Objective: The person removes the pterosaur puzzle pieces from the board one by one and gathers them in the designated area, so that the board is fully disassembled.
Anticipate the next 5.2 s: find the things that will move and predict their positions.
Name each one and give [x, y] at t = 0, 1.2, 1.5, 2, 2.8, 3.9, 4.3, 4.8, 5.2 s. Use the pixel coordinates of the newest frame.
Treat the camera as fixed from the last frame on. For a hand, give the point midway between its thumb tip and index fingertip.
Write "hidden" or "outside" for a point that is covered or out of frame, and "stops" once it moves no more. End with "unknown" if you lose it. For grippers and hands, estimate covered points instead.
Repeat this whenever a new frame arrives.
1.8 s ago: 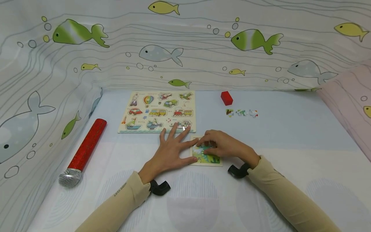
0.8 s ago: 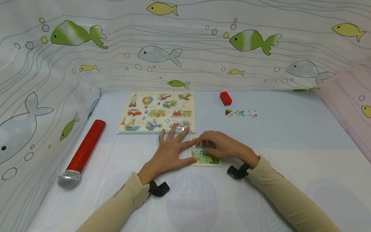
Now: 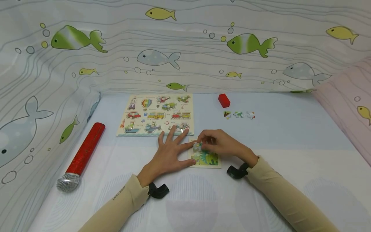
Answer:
pale blue and green puzzle piece: [197, 148] [226, 126] [227, 126] stops
right hand: [196, 147] [226, 126] [228, 125] [228, 125] [228, 126] [217, 130] [204, 144] [202, 153] [202, 153]

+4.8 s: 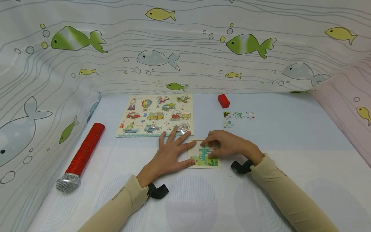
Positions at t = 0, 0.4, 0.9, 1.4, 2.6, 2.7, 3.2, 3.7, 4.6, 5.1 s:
teal puzzle piece: [205, 152] [205, 152] [205, 152] [204, 151] [204, 151] [204, 151] [203, 151] [205, 147] [231, 130] [239, 127]
left hand: [192, 152] [192, 153] [193, 153] [195, 165] [195, 169] stops
right hand: [201, 154] [202, 153] [202, 151] [203, 152] [202, 151] [202, 150] [201, 149] [204, 144] [231, 127] [238, 124]

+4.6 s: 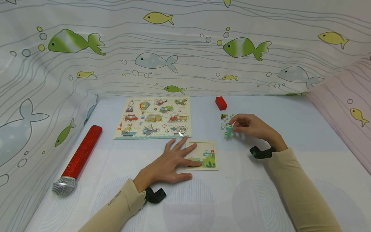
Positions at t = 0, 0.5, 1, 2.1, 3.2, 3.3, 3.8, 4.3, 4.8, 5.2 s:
teal puzzle piece: [228, 131] [236, 129] stops
right hand: [229, 128] [235, 125] [235, 124] [232, 126] [207, 151] stops

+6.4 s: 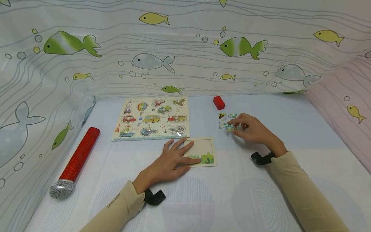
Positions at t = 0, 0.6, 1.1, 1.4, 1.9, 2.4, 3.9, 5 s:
blue-green puzzle piece with red spot: [231, 128] [243, 125] [245, 126] stops
right hand: [228, 129] [240, 124] [243, 126] [244, 127] [244, 126] [244, 126] [211, 138] [190, 155]

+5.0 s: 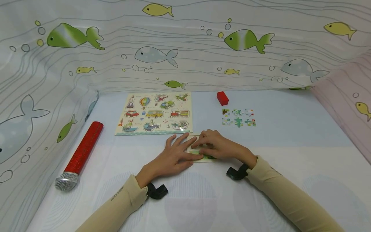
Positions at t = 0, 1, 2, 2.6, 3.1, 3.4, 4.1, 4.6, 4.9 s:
green puzzle piece with dark corner: [195, 153] [195, 153] [194, 154] [193, 154] [198, 148] [207, 139] [222, 133] [225, 133] [225, 133]
left hand: [194, 160] [189, 151] stops
right hand: [193, 151] [192, 154] [192, 154] [190, 153] [196, 144] [205, 136] [220, 129] [222, 130] [223, 131]

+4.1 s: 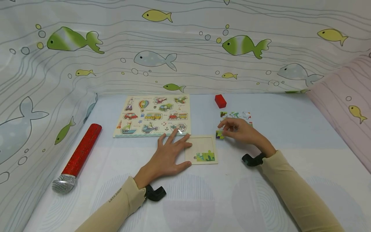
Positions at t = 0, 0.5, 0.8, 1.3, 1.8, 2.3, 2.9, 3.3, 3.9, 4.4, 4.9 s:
right hand: [218, 132] [220, 132] [221, 133] [219, 135] [220, 136] [220, 135] [208, 142] [202, 151] [200, 156] stops

